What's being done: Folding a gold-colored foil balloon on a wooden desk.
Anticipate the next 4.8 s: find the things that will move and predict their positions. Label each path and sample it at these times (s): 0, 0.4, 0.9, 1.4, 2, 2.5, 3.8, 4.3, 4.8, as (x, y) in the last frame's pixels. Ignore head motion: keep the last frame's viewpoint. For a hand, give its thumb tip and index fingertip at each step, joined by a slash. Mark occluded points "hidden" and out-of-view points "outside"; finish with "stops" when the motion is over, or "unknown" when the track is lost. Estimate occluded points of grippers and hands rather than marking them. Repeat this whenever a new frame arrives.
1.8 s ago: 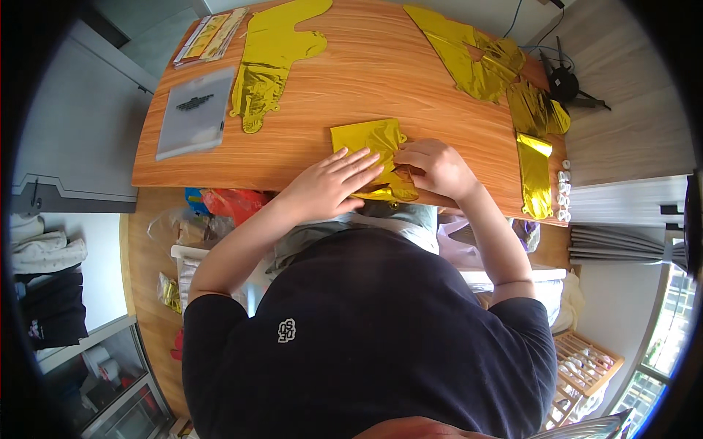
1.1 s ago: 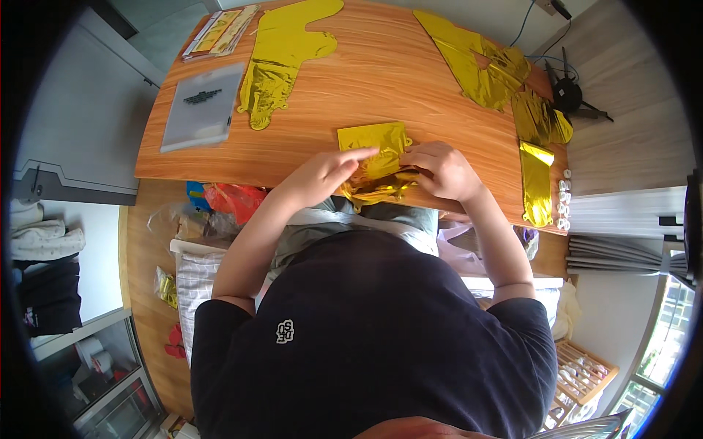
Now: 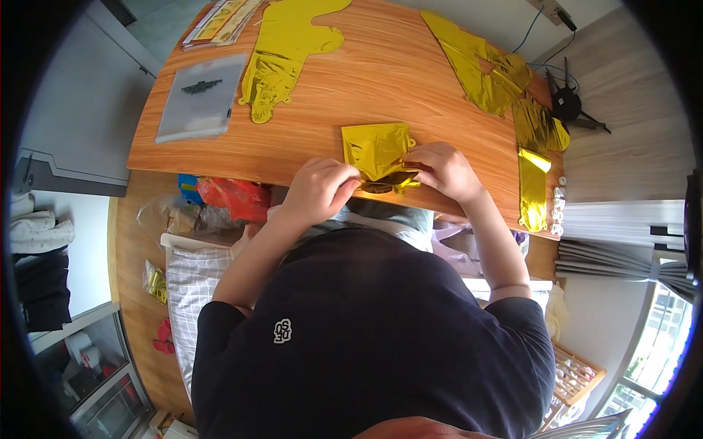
folded gold foil balloon: (378, 158) (379, 158) (377, 158) (377, 158) (381, 160) (380, 160) (392, 171) stops
left hand: (355, 181)/(356, 173) (371, 174)/(380, 138) (360, 172)/(376, 133) (366, 168)/(378, 138) (362, 171)/(380, 150) (363, 172)/(379, 149) (380, 174)/(406, 149) (383, 170)/(408, 149) (380, 171)/(402, 145)
right hand: (412, 175)/(409, 158) (403, 170)/(408, 154) (388, 158)/(399, 147) (388, 159)/(399, 145) (410, 159)/(412, 150) (410, 160)/(415, 156) (406, 197)/(403, 179) (408, 202)/(402, 188) (407, 174)/(407, 167)

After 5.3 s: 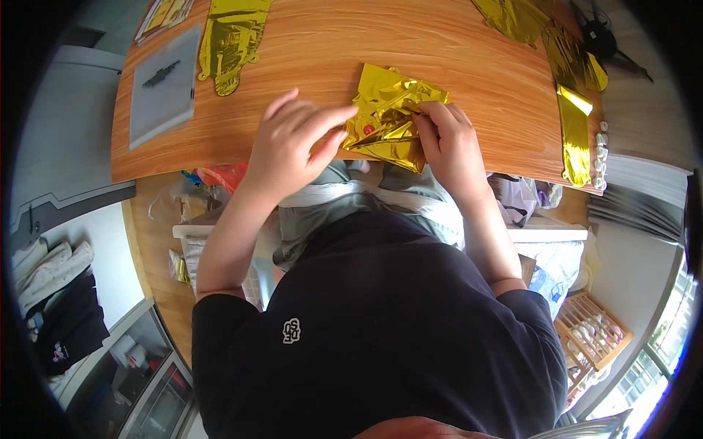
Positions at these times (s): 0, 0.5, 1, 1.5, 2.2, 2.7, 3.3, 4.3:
folded gold foil balloon: (393, 116) (391, 117) (391, 114) (395, 112) (382, 107) (377, 105) (367, 97) (380, 104)
left hand: (344, 131)/(358, 109) (335, 164)/(342, 146) (400, 185)/(394, 130) (390, 170)/(384, 126) (372, 131)/(393, 82) (372, 104)/(383, 75) (348, 69)/(352, 73) (370, 90)/(380, 61)
right hand: (419, 118)/(420, 109) (419, 113)/(420, 99) (420, 113)/(426, 94) (414, 157)/(410, 130) (394, 141)/(397, 130) (418, 98)/(425, 83) (397, 89)/(390, 68) (426, 105)/(425, 86)

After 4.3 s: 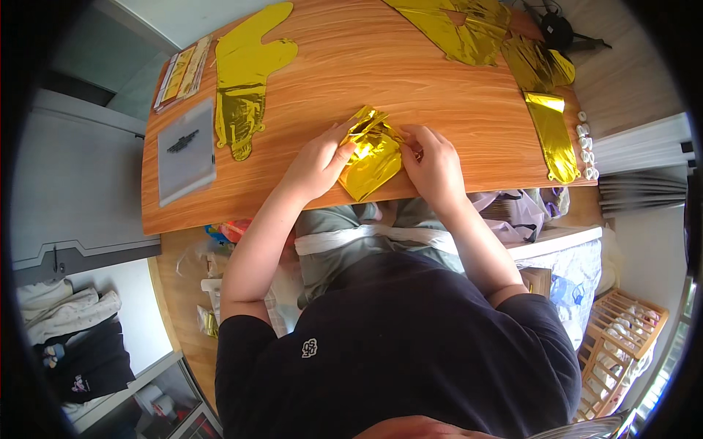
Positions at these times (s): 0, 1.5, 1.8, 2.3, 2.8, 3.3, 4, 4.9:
folded gold foil balloon: (368, 154) (371, 153) (372, 153) (370, 154) (370, 157) (364, 174) (357, 166) (359, 176)
left hand: (357, 143)/(362, 117) (366, 165)/(374, 132) (364, 160)/(389, 129) (360, 160)/(395, 142) (362, 166)/(394, 147) (369, 179)/(377, 144) (372, 184)/(377, 133) (365, 192)/(364, 122)
right hand: (407, 146)/(403, 130) (420, 156)/(416, 141) (416, 153)/(414, 141) (415, 160)/(411, 151) (420, 168)/(415, 150) (404, 169)/(391, 142) (402, 202)/(391, 189) (392, 214)/(369, 183)

